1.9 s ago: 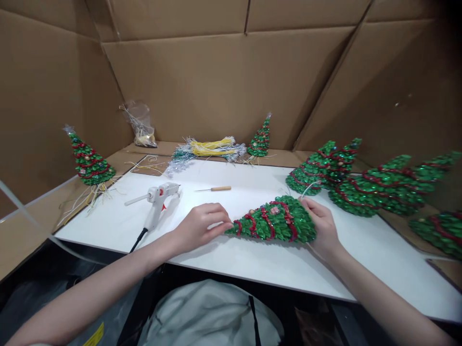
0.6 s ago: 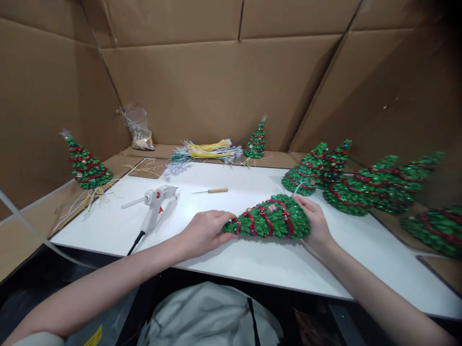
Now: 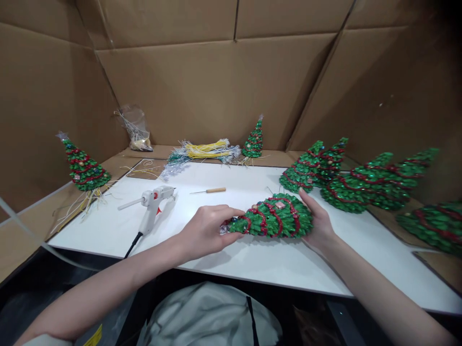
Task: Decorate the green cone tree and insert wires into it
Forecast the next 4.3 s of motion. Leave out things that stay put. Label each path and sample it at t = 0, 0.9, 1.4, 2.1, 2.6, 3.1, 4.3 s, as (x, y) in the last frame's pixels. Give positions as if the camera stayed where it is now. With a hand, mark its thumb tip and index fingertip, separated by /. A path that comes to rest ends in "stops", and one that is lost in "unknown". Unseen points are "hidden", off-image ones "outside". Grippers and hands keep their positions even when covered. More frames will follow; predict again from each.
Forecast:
green cone tree with red garland and star: (276, 218) (280, 240) (284, 197) (252, 198) (246, 201) (244, 199) (252, 191)
awl with wooden handle: (211, 190) (211, 190) (218, 190) (224, 154) (226, 152) (232, 139) hidden
left hand: (243, 234)/(248, 217) (281, 209)/(295, 195) (218, 191)/(215, 189) (206, 139)/(214, 165) (224, 141)/(226, 162) (230, 131)/(240, 153) unknown

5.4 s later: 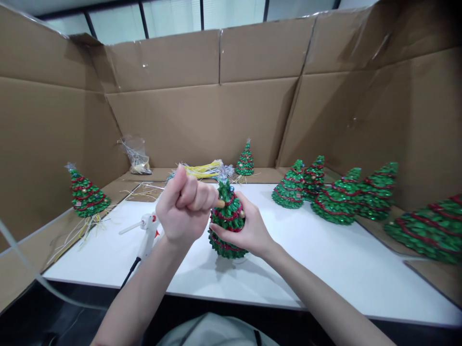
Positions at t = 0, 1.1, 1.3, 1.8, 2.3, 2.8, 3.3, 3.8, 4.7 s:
green cone tree with red garland and star: (228, 223) (233, 224) (240, 211) (246, 188) (250, 213) (262, 233) (263, 233) (266, 228) (266, 228)
awl with wooden handle: (215, 203) (195, 200) (192, 200) (217, 218) (211, 226) hidden hidden hidden hidden
left hand: (182, 165)/(179, 210) (174, 181)/(182, 219) (183, 194)/(204, 208) (212, 216)/(215, 224) (208, 225)/(211, 229) (202, 219)/(204, 221) (206, 215)/(207, 218) (224, 217)/(223, 219) (232, 234)/(236, 226)
right hand: (213, 225)/(223, 206) (225, 234)/(226, 206) (229, 218)/(233, 194) (236, 193)/(245, 174) (238, 216)/(234, 195) (256, 246)/(247, 222) (253, 246)/(247, 220) (278, 193)/(273, 189) (297, 183)/(282, 190)

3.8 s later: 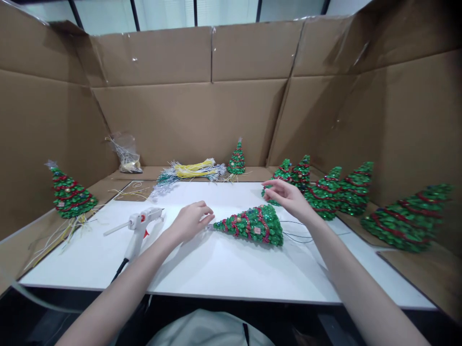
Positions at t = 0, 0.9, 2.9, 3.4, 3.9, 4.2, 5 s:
left hand: (214, 215)/(214, 218) (223, 232)/(226, 224) unknown
right hand: (267, 191)/(263, 187) (285, 181)/(271, 189) (265, 211)/(254, 207) (265, 211)/(254, 207) (265, 210)/(254, 207) (265, 210)/(254, 208) (265, 212)/(254, 203)

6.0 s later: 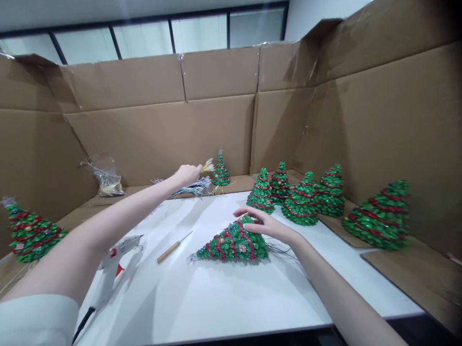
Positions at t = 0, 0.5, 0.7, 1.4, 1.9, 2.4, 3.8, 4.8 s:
bundle of yellow and white wires: (192, 172) (184, 194) (172, 196) (126, 195) (130, 198) (138, 202) (121, 205) (136, 208)
thin yellow and white wire: hidden hidden (216, 197) (200, 197) (189, 222) stops
left hand: (201, 176)/(199, 173) (210, 198)/(216, 195) (203, 199)/(209, 197) (162, 197)/(161, 197) (164, 203)/(164, 202) (176, 205)/(184, 200) (161, 208)/(163, 207) (176, 213)/(178, 211)
right hand: (244, 226)/(236, 217) (247, 199)/(244, 211) (236, 199)/(238, 208) (233, 193)/(239, 198) (211, 204)/(217, 206) (198, 202)/(205, 207) (213, 206)/(216, 207) (195, 208)/(200, 210)

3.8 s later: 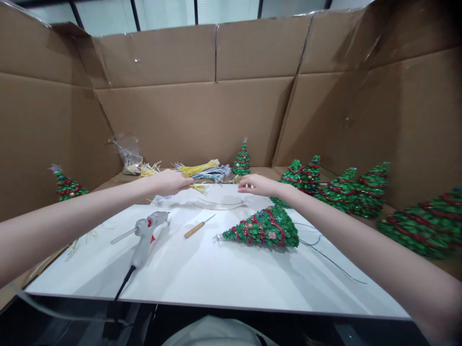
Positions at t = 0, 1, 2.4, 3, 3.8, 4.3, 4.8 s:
bundle of yellow and white wires: (170, 178) (187, 181) (148, 175) (150, 177) (167, 173) (176, 173) (167, 174)
thin yellow and white wire: hidden hidden (229, 183) (221, 198) (220, 203) hidden hidden
left hand: (190, 188)/(189, 187) (204, 194)/(205, 193) (168, 182)/(168, 179) (170, 184)/(169, 184) (186, 180)/(186, 180) (194, 183)/(199, 180) (186, 182)/(186, 181)
right hand: (238, 192)/(240, 193) (223, 191)/(227, 194) (257, 182)/(260, 186) (240, 186)/(241, 188) (226, 184)/(227, 184) (221, 183)/(225, 189) (237, 182)/(241, 188)

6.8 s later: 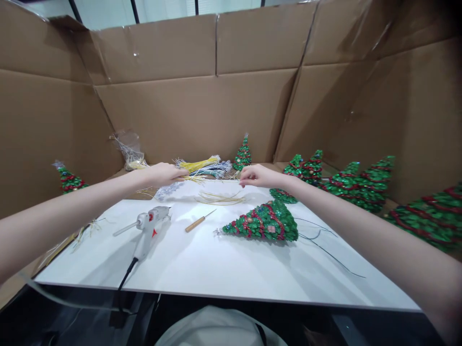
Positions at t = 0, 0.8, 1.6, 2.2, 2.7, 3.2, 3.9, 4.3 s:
bundle of yellow and white wires: (162, 173) (170, 171) (154, 170) (148, 170) (161, 173) (178, 176) (146, 171) (159, 170)
thin yellow and white wire: hidden hidden hidden (230, 179) (223, 198) hidden hidden hidden
thin yellow and white wire: hidden hidden hidden hidden hidden hidden (230, 176) (224, 197)
left hand: (184, 180)/(185, 180) (188, 180)/(190, 181) (175, 176)/(177, 174) (167, 178)/(165, 177) (179, 180)/(179, 181) (198, 184)/(199, 185) (169, 178)/(162, 179) (182, 178)/(176, 180)
right hand: (240, 183)/(243, 188) (226, 190)/(225, 190) (244, 185)/(249, 190) (255, 181)/(261, 186) (239, 187)/(233, 178) (219, 181)/(221, 186) (257, 175)/(259, 178) (246, 186)/(243, 186)

